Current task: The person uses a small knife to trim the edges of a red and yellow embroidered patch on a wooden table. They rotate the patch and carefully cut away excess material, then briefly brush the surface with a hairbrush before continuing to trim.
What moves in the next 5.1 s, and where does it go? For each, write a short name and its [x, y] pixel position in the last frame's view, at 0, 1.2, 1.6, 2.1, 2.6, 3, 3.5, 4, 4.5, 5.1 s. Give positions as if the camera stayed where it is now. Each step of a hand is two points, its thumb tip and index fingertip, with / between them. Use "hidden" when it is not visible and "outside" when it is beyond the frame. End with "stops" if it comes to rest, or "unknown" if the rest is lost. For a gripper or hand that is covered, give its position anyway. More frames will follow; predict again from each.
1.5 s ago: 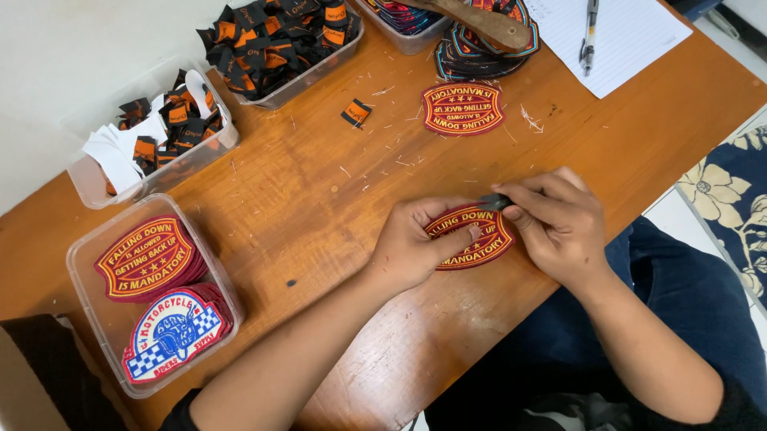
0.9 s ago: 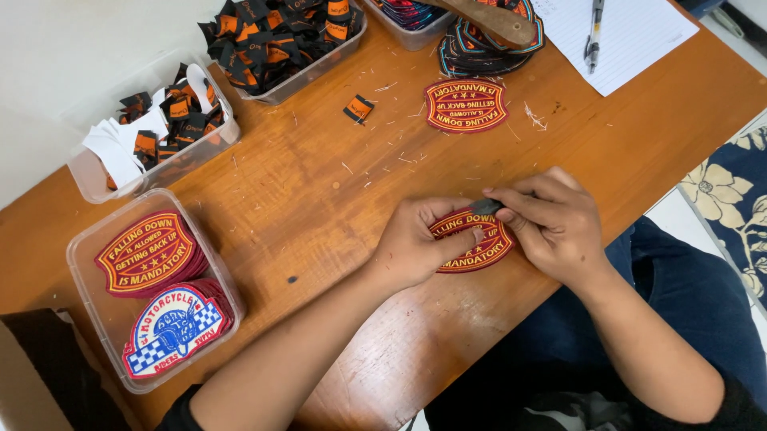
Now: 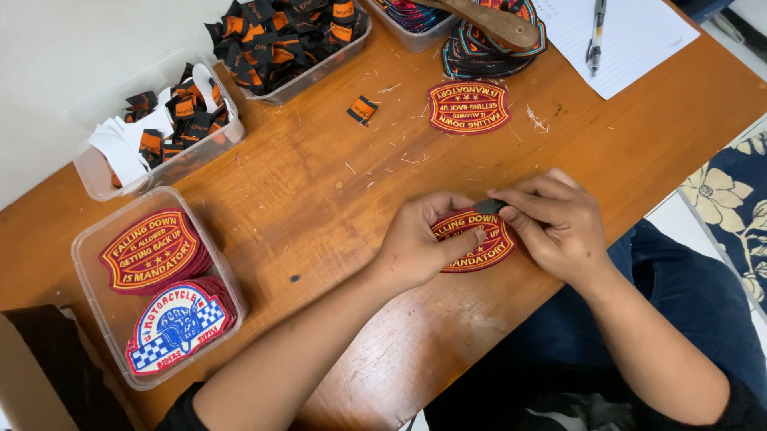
red and yellow embroidered patch: [470, 239] [473, 241] [473, 243] [473, 244] [480, 229] [484, 238] [486, 240] [485, 240] [484, 244] [487, 252]
small black thread snips: [493, 207] [514, 196] [503, 213] [519, 197] [543, 195] [499, 204] [495, 208] [494, 208] [492, 209] [491, 215]
left hand: [483, 237]/[484, 210] [484, 237]/[485, 203] [484, 245]/[474, 200] [484, 245]/[474, 200] [499, 228]/[497, 200] [497, 221]/[503, 204] [499, 222]/[506, 204] [496, 221]/[504, 201] [495, 218]/[504, 202] [491, 232]/[497, 229]
right hand: [498, 204]/[491, 196] [517, 193]/[500, 187] [503, 206]/[490, 204] [521, 190]/[501, 193] [508, 217]/[514, 175] [505, 208]/[498, 190] [500, 210]/[497, 197] [500, 208]/[492, 197] [500, 210]/[493, 200] [498, 215]/[493, 200]

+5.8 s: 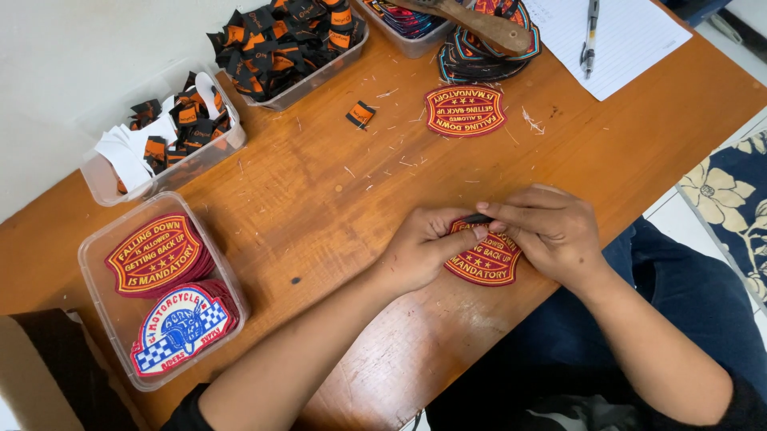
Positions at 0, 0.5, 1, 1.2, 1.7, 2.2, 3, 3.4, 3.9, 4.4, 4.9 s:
red and yellow embroidered patch: [482, 253] [474, 221] [493, 217] [490, 226] [479, 204] [470, 230] [467, 229] [472, 235] [477, 243] [469, 230] [466, 224]
small black thread snips: [481, 219] [532, 208] [557, 194] [549, 200] [555, 206] [543, 210] [547, 218] [551, 211] [562, 201] [553, 210] [556, 205]
left hand: [488, 228]/[498, 222] [469, 198]/[483, 194] [457, 196]/[463, 184] [479, 215]/[478, 187] [454, 200]/[449, 187] [483, 225]/[482, 202] [475, 226]/[476, 196] [485, 228]/[489, 215] [484, 233]/[485, 228] [478, 214]/[476, 209] [472, 208]/[471, 202]
right hand: [488, 220]/[482, 211] [490, 237]/[500, 202] [519, 186]/[515, 197] [511, 193]/[509, 203] [507, 215]/[513, 206] [504, 205]/[502, 208] [502, 210]/[501, 208] [505, 206]/[502, 202] [519, 185]/[513, 193] [508, 215]/[512, 213] [523, 195]/[519, 208]

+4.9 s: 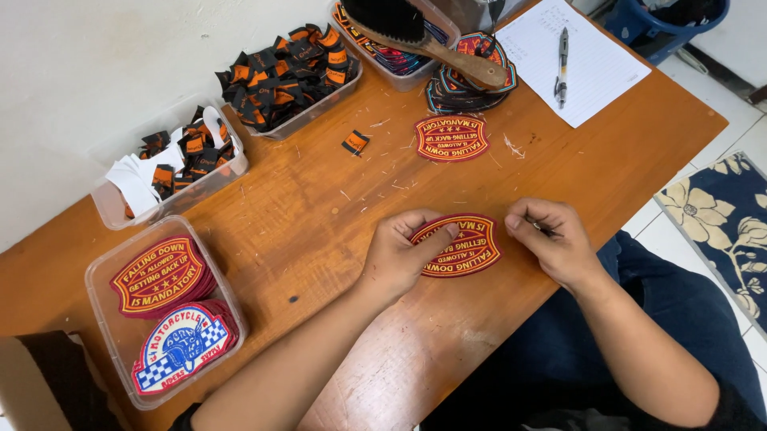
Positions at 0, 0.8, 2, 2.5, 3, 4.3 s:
red and yellow embroidered patch: [455, 245] [455, 214] [145, 284] stops
red and yellow embroidered patch: [452, 138] [452, 138] [452, 138] [452, 138] [452, 138] [477, 212]
small black thread snips: [539, 226] [510, 223] [154, 254] [181, 281] [243, 169] [500, 196]
left hand: [461, 230]/[460, 225] [445, 226]/[437, 223] unknown
right hand: [509, 218]/[505, 229] [478, 233]/[478, 217] [161, 251]/[138, 249] [184, 289]/[157, 270] [225, 198]/[252, 198] [487, 220]/[506, 202]

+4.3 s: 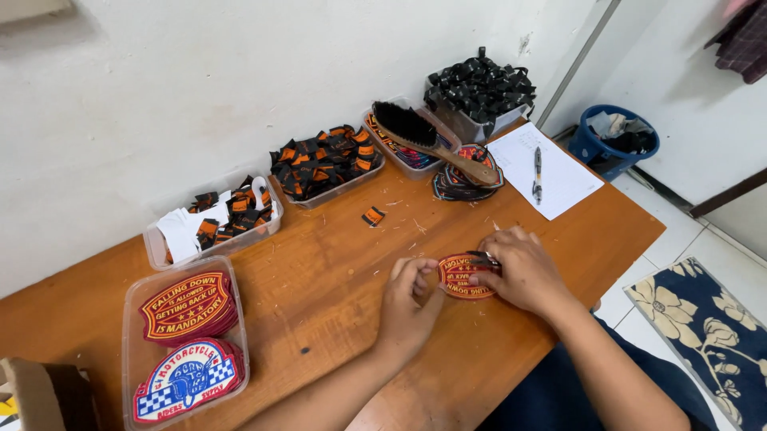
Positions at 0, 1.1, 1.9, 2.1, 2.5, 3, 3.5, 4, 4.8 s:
red and yellow embroidered patch: [465, 275] [413, 246] [404, 242] [398, 240] [363, 230] [353, 233] [361, 229] [380, 235] [390, 218]
small black thread snips: [484, 261] [528, 223] [530, 294] [546, 279] [569, 302] [624, 276] [590, 338] [551, 296] [445, 182]
wooden hairbrush with black bristles: [427, 140] [441, 206] [421, 293] [485, 230] [469, 269] [538, 244] [483, 310] [513, 230] [506, 231]
left hand: [443, 287]/[436, 265] [418, 269]/[411, 246] [405, 267]/[406, 253] [377, 247]/[398, 232] [356, 247]/[356, 230] [336, 232]/[341, 221] [346, 229]/[355, 219] [359, 228]/[380, 223] [396, 238]/[394, 245]
right hand: [474, 281]/[489, 267] [484, 245]/[511, 251] [497, 305]/[526, 309] [519, 272]/[539, 295] [524, 317]/[553, 329] [579, 286]/[600, 304] [551, 346]/[584, 360] [560, 283]/[564, 293] [391, 190]/[431, 202]

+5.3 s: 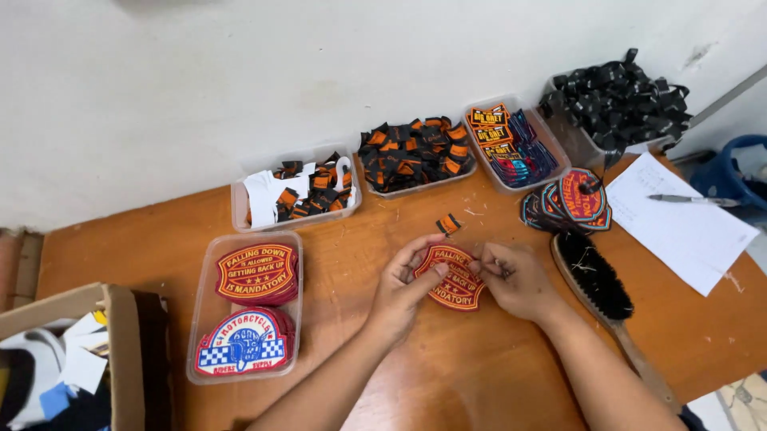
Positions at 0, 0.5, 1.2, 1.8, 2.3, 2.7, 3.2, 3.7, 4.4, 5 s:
red and yellow embroidered patch: [449, 277] [452, 290] [426, 273] [432, 275] [436, 277] [439, 276] [434, 276] [437, 278] [432, 270] [435, 270]
small black thread snips: [497, 267] [522, 272] [461, 270] [458, 266] [457, 266] [454, 265] [454, 268] [454, 268] [470, 266] [471, 266]
left hand: [453, 269]/[442, 239] [453, 297]/[441, 269] [444, 260]/[437, 246] [448, 264]/[443, 256] [451, 267]/[448, 259] [452, 267]/[448, 257] [445, 266]/[440, 256] [447, 269]/[442, 259] [440, 259]/[436, 247] [443, 262]/[439, 248]
right hand: [470, 262]/[500, 276] [465, 276]/[508, 288] [457, 275]/[458, 252] [461, 273]/[461, 250] [460, 276]/[459, 256] [460, 275]/[453, 260] [461, 277]/[455, 260] [460, 277]/[453, 263] [464, 264]/[465, 251] [464, 265]/[464, 249]

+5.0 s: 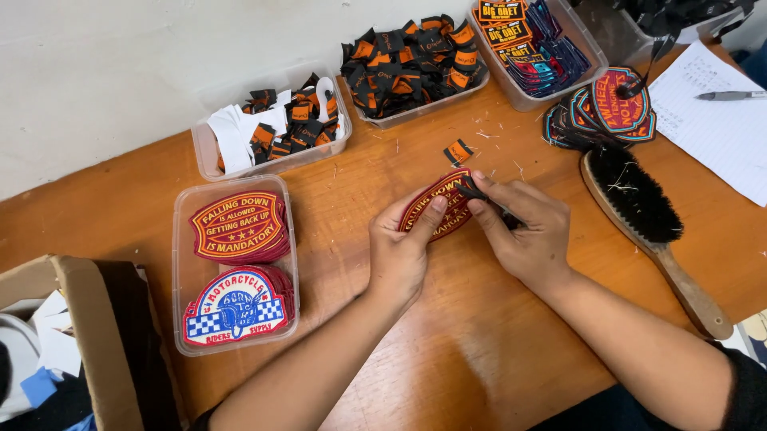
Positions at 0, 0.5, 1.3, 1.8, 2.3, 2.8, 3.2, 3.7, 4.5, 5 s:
red and yellow embroidered patch: [439, 206] [440, 205] [445, 216] [441, 205] [444, 204] [441, 206] [437, 205] [437, 205] [467, 232] [469, 234]
small black thread snips: [482, 196] [476, 196] [486, 203] [485, 203] [485, 201] [485, 201] [472, 205] [472, 205] [539, 183] [535, 178]
left hand: [448, 195]/[443, 179] [449, 197]/[444, 181] [461, 204]/[455, 187] [450, 192]/[445, 174] [450, 198]/[445, 181] [445, 192]/[440, 176] [440, 195]/[437, 181] [440, 197]/[437, 185] [485, 218]/[476, 201] [482, 223]/[472, 207]
right hand: [473, 196]/[473, 177] [470, 198]/[468, 183] [477, 202]/[475, 186] [473, 204]/[476, 183] [475, 201]/[475, 182] [474, 201]/[475, 186] [465, 204]/[463, 200] [465, 204]/[463, 206] [505, 208]/[496, 188] [498, 188]/[502, 189]

